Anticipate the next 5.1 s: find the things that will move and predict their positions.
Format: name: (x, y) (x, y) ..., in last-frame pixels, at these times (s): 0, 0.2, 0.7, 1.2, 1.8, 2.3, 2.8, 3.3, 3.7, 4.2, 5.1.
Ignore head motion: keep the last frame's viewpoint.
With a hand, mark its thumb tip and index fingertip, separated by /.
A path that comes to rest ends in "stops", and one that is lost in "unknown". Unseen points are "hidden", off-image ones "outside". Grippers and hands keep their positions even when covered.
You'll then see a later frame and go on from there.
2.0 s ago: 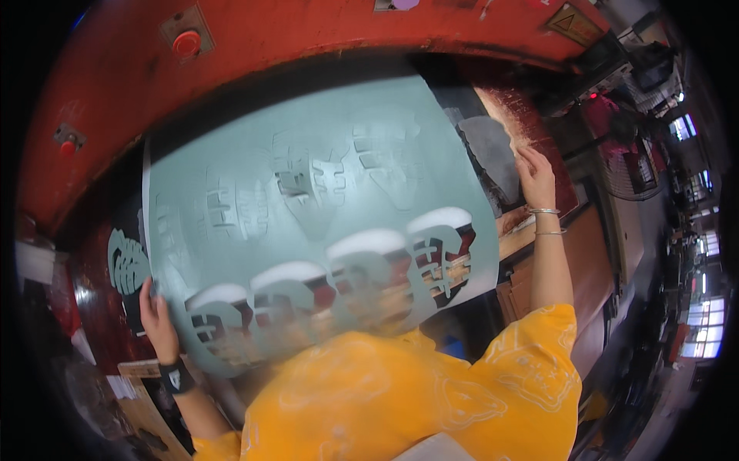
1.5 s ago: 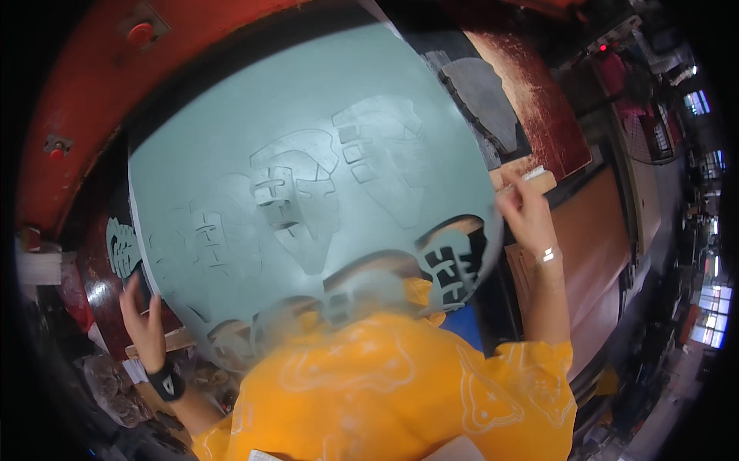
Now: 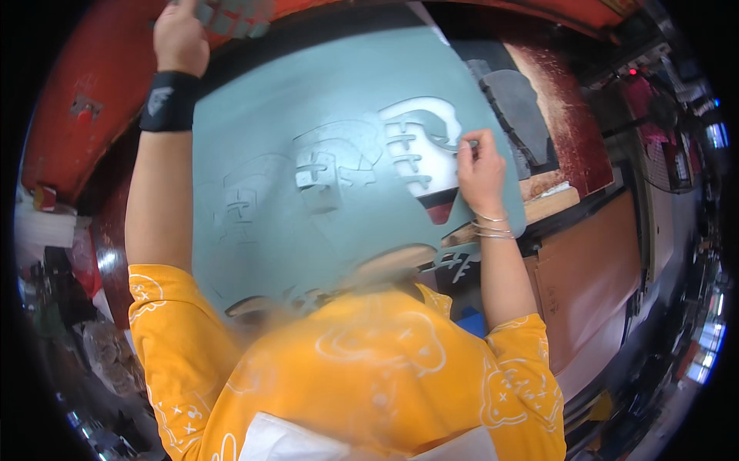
large green sheet: (335, 173) (319, 171) (322, 177) (300, 172) (298, 172) (288, 183) (296, 180) (240, 194) (264, 177) (258, 189) (262, 171)
bunch of green cut-out pieces: (231, 14) (334, 148) (346, 135) (313, 106) (291, 163) (279, 201) (279, 197) (234, 137) (222, 102) (213, 221) (177, 199)
left hand: outside (317, 181)/(340, 157) (308, 133)/(323, 120) (282, 75)/(309, 81) outside (265, 257)/(288, 241) (271, 243)/(286, 223) (176, 120)/(214, 113) (139, 70)/(169, 54) (209, 272)/(208, 248) (140, 188)/(160, 178)
right hand: (463, 143)/(466, 139) (464, 143)/(466, 140) (464, 143)/(467, 138) (309, 119)/(321, 97) (340, 202)/(347, 194) (342, 199)/(351, 190) (342, 192)/(350, 186) (215, 162)/(216, 134) (274, 233)/(271, 223) (249, 279)/(253, 280) (162, 220)/(146, 209)

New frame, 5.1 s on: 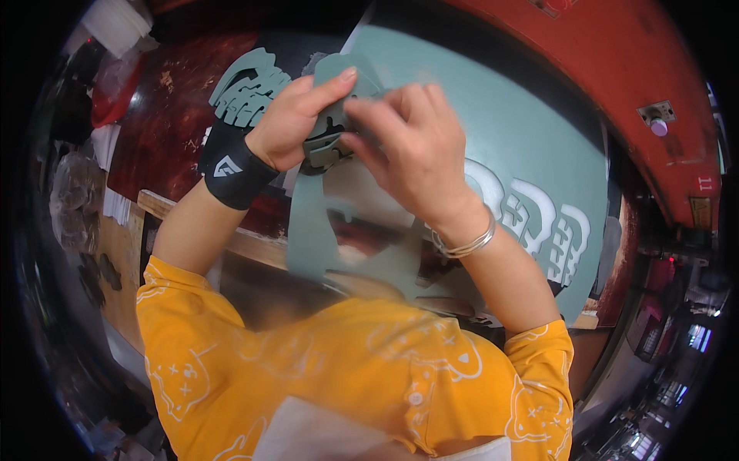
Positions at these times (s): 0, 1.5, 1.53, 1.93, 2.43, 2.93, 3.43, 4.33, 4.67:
large green sheet: (462, 179) (462, 179) (462, 179) (473, 189) (481, 203) (467, 193) (445, 193) (443, 177) (443, 177)
gray cutting die: (607, 251) (607, 251) (607, 251) (607, 251) (607, 251) (607, 241) (609, 235) (419, 102) (423, 104)
bunch of green cut-out pieces: (341, 113) (247, 91) stops
left hand: (347, 71)/(374, 84) (278, 124)/(278, 93) (286, 147)/(286, 116) (324, 143)/(316, 112) (326, 157)/(319, 127) (327, 193)/(323, 150) (340, 190)/(332, 149) (350, 197)/(342, 155) (348, 195)/(340, 154)
right hand: (360, 138)/(365, 113) (547, 211)/(551, 187) (556, 226)/(561, 202) (597, 275)/(608, 264) (575, 294)/(579, 286) (590, 265)/(610, 244) (602, 248)/(615, 235) (373, 143)/(396, 100) (376, 144)/(395, 94)

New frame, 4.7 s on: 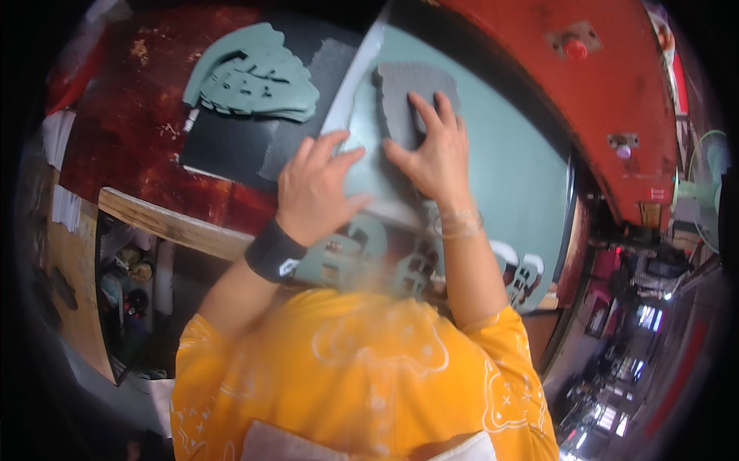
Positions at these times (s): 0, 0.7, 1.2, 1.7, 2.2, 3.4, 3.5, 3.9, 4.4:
large green sheet: (450, 184) (450, 184) (451, 226) (438, 235) (413, 219) (336, 126) (327, 119) hidden hidden
gray cutting die: (416, 106) (404, 118) (404, 118) hidden hidden hidden hidden hidden hidden
left hand: (362, 196)/(359, 154) (379, 259)/(381, 237) (385, 256)/(378, 248) (394, 240)/(380, 235) (394, 229)/(378, 226) (368, 180)/(354, 175) (363, 170)/(348, 169) (318, 173)/(309, 174) (305, 176)/(297, 179)
right hand: (391, 146)/(415, 99) (512, 173)/(539, 152) (637, 236)/(638, 244) (476, 270)/(486, 254) (466, 275)/(478, 258) (342, 101)/(353, 69) (329, 103)/(346, 68) (318, 89)/(328, 53) (311, 89)/(312, 58)

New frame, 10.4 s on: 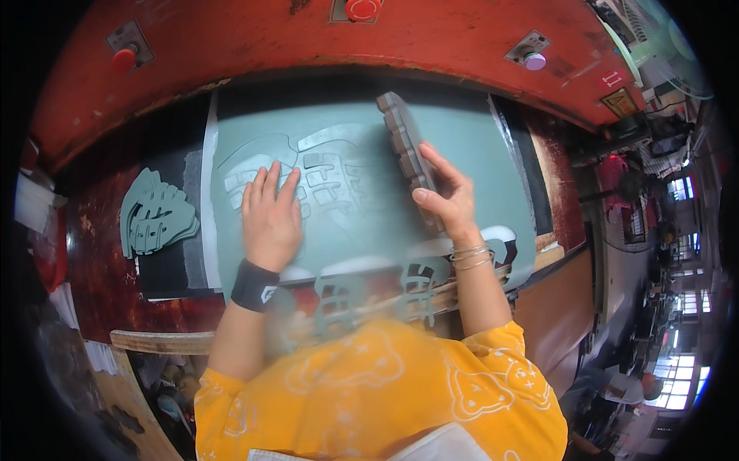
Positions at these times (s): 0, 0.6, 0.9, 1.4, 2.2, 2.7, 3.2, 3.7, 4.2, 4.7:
large green sheet: (364, 202) (364, 202) (364, 202) (378, 257) (383, 254) (386, 207) (386, 207) (386, 207) (400, 256) (422, 285)
gray cutting die: (411, 159) (417, 169) (409, 188) (409, 188) (409, 188) (401, 155) (472, 164) (467, 161) (471, 192) (471, 192)
left hand: (292, 203)/(294, 172) (292, 215)/(295, 190) (361, 317)/(359, 313) (354, 305)/(347, 305) (352, 303)/(344, 306) (400, 204)/(369, 153) (396, 212)/(384, 168) (383, 222)/(383, 186) (364, 297)/(359, 295) (358, 285)/(346, 286)
right hand: (412, 198)/(418, 147) (419, 201)/(428, 162) (526, 145)/(564, 138) (483, 248)/(500, 226) (452, 295)/(454, 260) (385, 210)/(405, 160) (474, 197)/(479, 154) (459, 197)/(469, 164) (552, 118)/(597, 125) (510, 244)/(511, 237)

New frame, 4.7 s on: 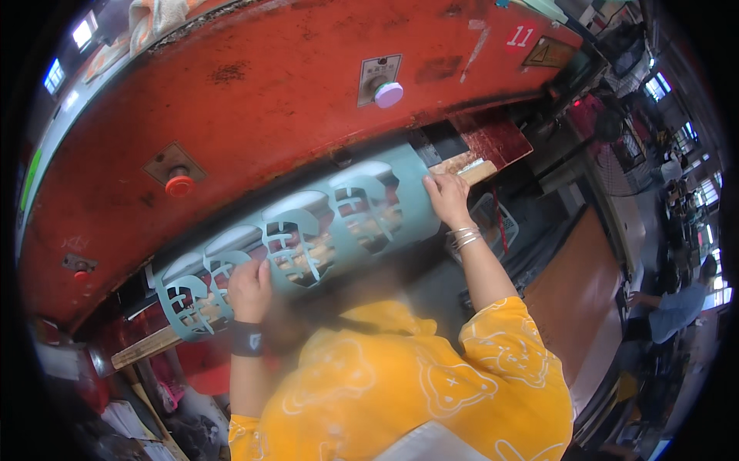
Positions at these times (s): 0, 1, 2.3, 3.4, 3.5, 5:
large green sheet: (300, 236) (419, 239) (419, 239) (419, 239) (419, 239) (311, 234)
gray cutting die: (336, 142) (336, 142) (350, 164) (351, 163) (351, 164) (469, 159)
left hand: (265, 262)/(260, 268) (249, 239)/(243, 244) (294, 177)/(297, 160) (294, 176)/(296, 158) (295, 177)/(296, 157) (143, 371)/(137, 365)
right hand: (424, 180)/(430, 175) (422, 194)/(437, 191) (333, 209)/(350, 170) (335, 207)/(353, 169) (335, 207)/(353, 168) (478, 248)/(473, 233)

